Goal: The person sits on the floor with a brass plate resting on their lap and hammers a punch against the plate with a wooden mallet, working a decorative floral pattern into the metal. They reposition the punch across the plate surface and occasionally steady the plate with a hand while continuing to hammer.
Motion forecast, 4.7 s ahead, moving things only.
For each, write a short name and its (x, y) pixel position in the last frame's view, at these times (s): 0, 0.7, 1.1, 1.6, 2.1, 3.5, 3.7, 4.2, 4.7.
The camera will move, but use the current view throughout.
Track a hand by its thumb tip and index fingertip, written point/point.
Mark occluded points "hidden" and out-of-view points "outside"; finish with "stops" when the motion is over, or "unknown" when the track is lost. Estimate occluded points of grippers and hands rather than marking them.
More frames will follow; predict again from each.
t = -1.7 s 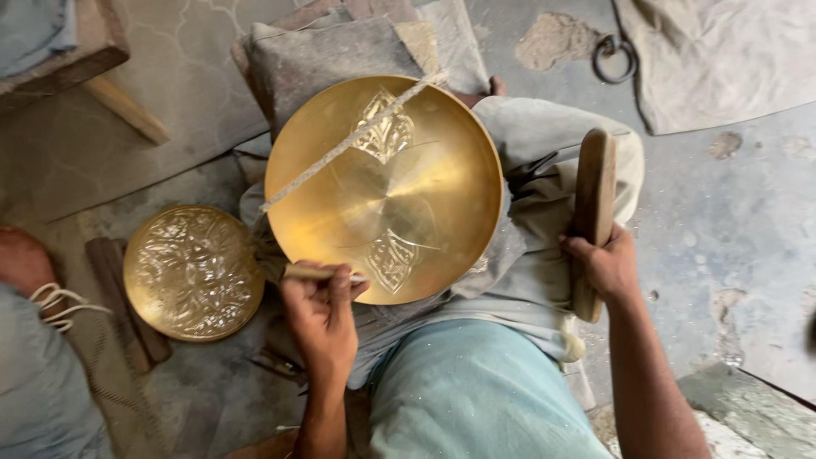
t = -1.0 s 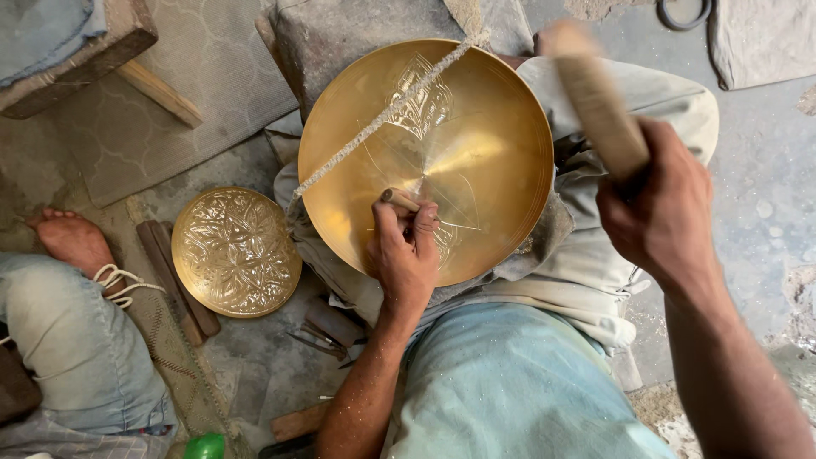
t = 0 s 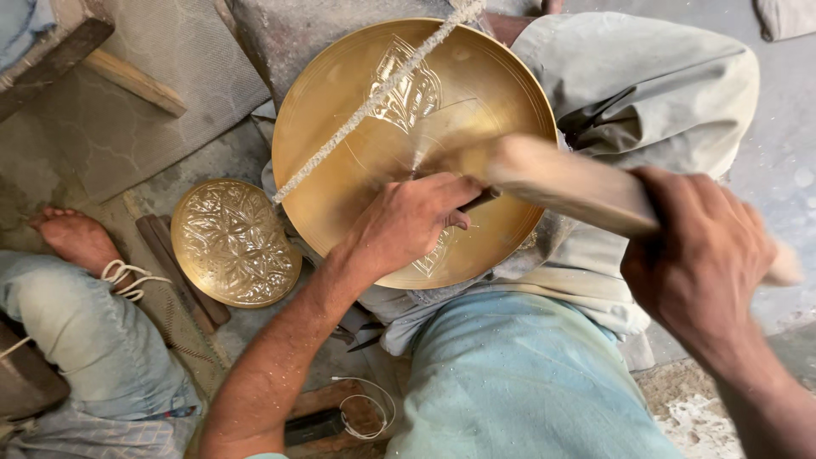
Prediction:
wooden mallet stick: (637, 208) (658, 230) (630, 219) (593, 152) (540, 81) (385, 153) (352, 198) (425, 102) (488, 116)
wooden-handled metal punch: (477, 200) (491, 198) (496, 203) (428, 189) (373, 196) (394, 227) (392, 219) (387, 197) (421, 189)
left hand: (465, 219)/(491, 181) (477, 219)/(491, 189) (468, 205)/(502, 190) (445, 198)/(432, 178) (398, 194)/(380, 201) (417, 208)/(404, 228) (423, 218)/(421, 223) (413, 201)/(394, 198) (426, 199)/(415, 180)
right hand: (642, 226)/(644, 175) (649, 246)/(680, 218) (617, 236)/(651, 195) (629, 156)/(616, 119) (591, 78)/(546, 62) (444, 155)/(392, 117) (385, 169)/(330, 145) (488, 123)/(432, 98) (528, 107)/(486, 72)

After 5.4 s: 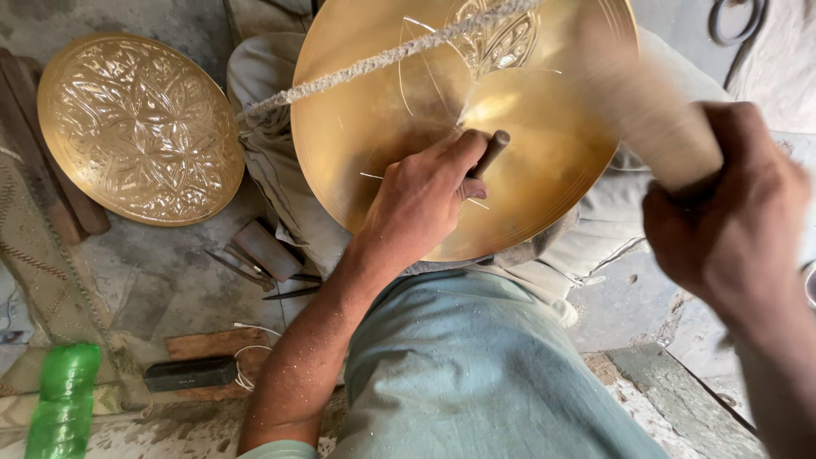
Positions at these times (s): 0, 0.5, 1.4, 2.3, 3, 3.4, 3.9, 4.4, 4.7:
wooden mallet stick: (669, 134) (664, 221) (673, 285) (653, 295) (654, 276) (662, 197) (628, 157) (609, 184) (707, 131)
wooden-handled metal punch: (488, 154) (198, 251) (247, 269) hidden hidden hidden hidden hidden hidden
wooden-handled metal punch: hidden hidden hidden hidden (373, 240) (471, 174) (472, 172) (473, 185) (470, 171)
left hand: (476, 178)/(478, 156) (231, 241)/(196, 241) (289, 243)/(251, 249) (336, 323)/(333, 304) (396, 247)/(376, 227) (487, 199)/(475, 161) (483, 194)/(475, 154) (483, 199)/(475, 168) (480, 196)/(469, 165)
right hand: (669, 157)/(660, 128) (629, 212)/(651, 204) (638, 280)/(661, 265) (615, 299)/(632, 292) (614, 290)/(633, 270) (643, 244)/(693, 191) (652, 171)/(653, 116) (650, 196)/(654, 141) (653, 169)/(717, 96)

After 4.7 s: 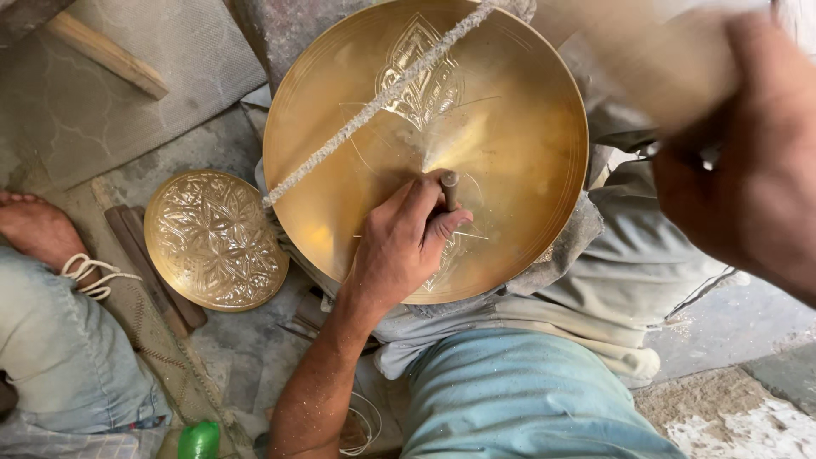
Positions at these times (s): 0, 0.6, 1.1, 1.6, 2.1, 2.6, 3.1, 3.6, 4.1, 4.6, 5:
wooden mallet stick: (676, 70) (717, 69) (635, 91) (581, 152) (600, 145) (607, 142) (606, 169) (612, 144) (682, 194) (674, 102) (586, 149)
wooden-handled metal punch: (450, 194) (445, 195) (441, 194) (423, 213) (437, 200) (439, 201) (436, 205) (443, 202) (375, 202) (449, 187) (457, 201)
left hand: (469, 217)/(447, 188) (463, 211)/(444, 187) (461, 212)/(440, 184) (455, 209)/(439, 185) (456, 213)/(439, 187) (457, 213)/(445, 188) (455, 214)/(442, 186) (459, 216)/(439, 200) (420, 221)/(388, 193) (474, 206)/(447, 176) (484, 201)/(458, 190)
right hand: (634, 133)/(664, 27) (641, 149)/(639, 66) (645, 153)/(619, 65) (637, 169)/(625, 78) (624, 193)/(630, 127) (655, 187)/(626, 107) (653, 199)/(627, 135) (635, 184)/(635, 127) (661, 242)/(714, 209) (648, 196)/(698, 147) (612, 167)/(646, 105)

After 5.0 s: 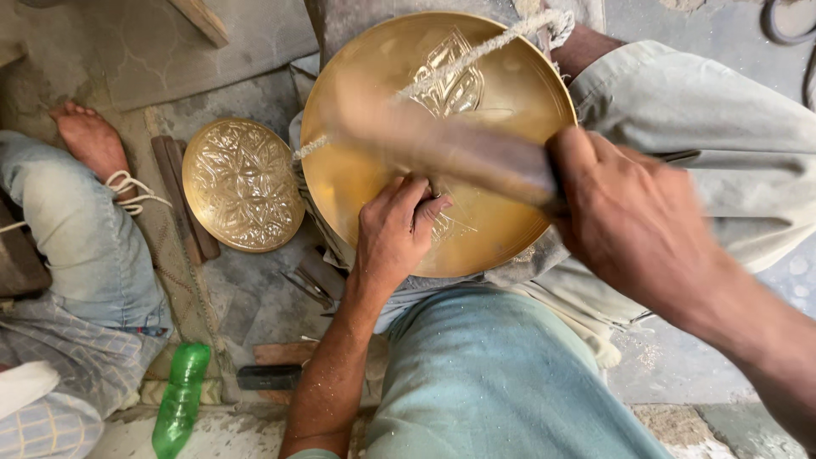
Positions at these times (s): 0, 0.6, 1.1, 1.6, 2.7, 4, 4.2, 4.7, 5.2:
wooden mallet stick: (523, 172) (551, 132) (587, 134) (614, 132) (534, 193) (605, 151) (614, 138) (579, 188) (590, 192)
wooden-handled metal punch: (430, 193) (440, 178) (442, 179) (442, 181) (441, 193) (426, 183) stops
left hand: (450, 197)/(432, 184) (448, 200)/(437, 170) (447, 203)/(438, 169) (449, 206)/(439, 171) (442, 210)/(439, 178) (431, 203)/(421, 180) (432, 206)/(429, 175) stops
right hand: (538, 190)/(568, 149) (541, 179)/(579, 161) (535, 181)/(570, 149) (547, 184)/(589, 155) (557, 223)/(588, 197) (577, 215)/(620, 150) (583, 202)/(609, 149) (587, 213)/(601, 163) (592, 215)/(589, 172)

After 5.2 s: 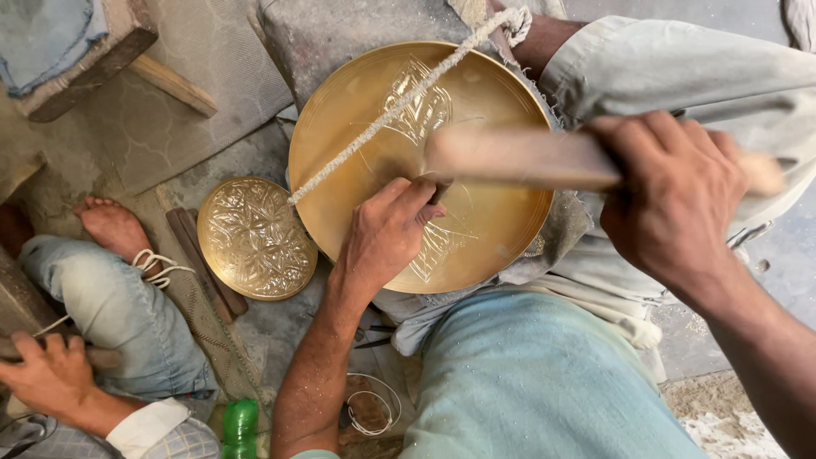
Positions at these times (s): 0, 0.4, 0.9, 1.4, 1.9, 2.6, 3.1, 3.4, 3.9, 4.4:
wooden mallet stick: (599, 159) (589, 168) (598, 181) (613, 181) (658, 105) (414, 102) (467, 55) (441, 116) (452, 82) (449, 117)
wooden-handled metal punch: (440, 191) (439, 189) (440, 186) (398, 208) (380, 208) (380, 197) (383, 197) (391, 202) (381, 195) (392, 206)
left hand: (443, 209)/(439, 184) (441, 205)/(440, 175) (440, 206)/(437, 175) (414, 214)/(403, 202) (405, 212)/(384, 207) (401, 205)/(373, 192) (402, 205)/(372, 188) (406, 207)/(379, 193) (401, 203)/(374, 192) (405, 206)/(381, 194)
right hand: (607, 182)/(594, 140) (598, 198)/(606, 140) (606, 212)/(613, 157) (649, 230)/(646, 174) (635, 205)/(663, 148) (481, 93)/(394, 67) (478, 78)/(420, 78) (481, 81)/(421, 82) (482, 88)/(421, 86) (503, 93)/(439, 88)

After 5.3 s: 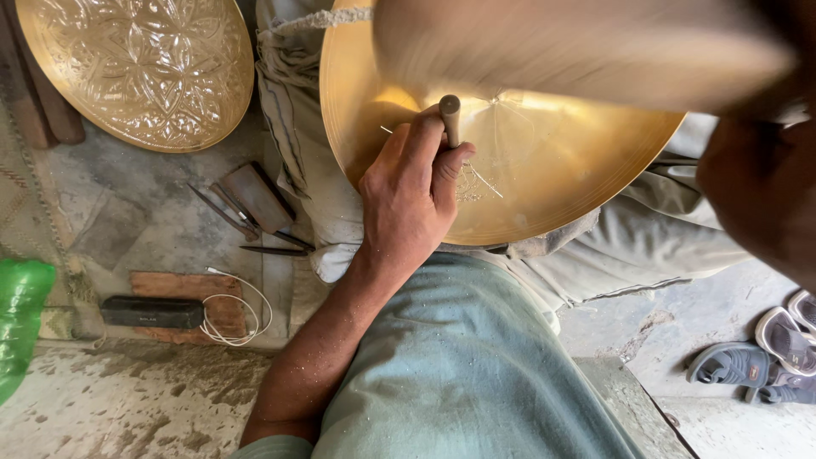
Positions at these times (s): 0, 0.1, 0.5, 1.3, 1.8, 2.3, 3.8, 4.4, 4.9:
wooden mallet stick: (650, 51) (642, 78) (650, 113) (638, 98) (684, 112) (759, 90) (674, 130) (679, 116) (670, 123)
wooden-handled metal punch: (451, 124) (455, 132) (459, 140) (448, 152) (465, 142) (484, 144) (478, 153) stops
left hand: (467, 145)/(446, 108) (471, 144)/(451, 112) (476, 149)/(453, 132) (471, 166)/(448, 147) (481, 173)/(468, 137) (494, 174)/(486, 134) (489, 174)/(481, 135) stops
right hand: (730, 102)/(687, 37) (730, 108)/(687, 39) (745, 143)/(701, 78) (706, 121)/(691, 39) (738, 156)/(742, 102) (767, 135)/(763, 43) (739, 158)/(725, 82) (750, 153)/(736, 64) (722, 156)/(724, 80)

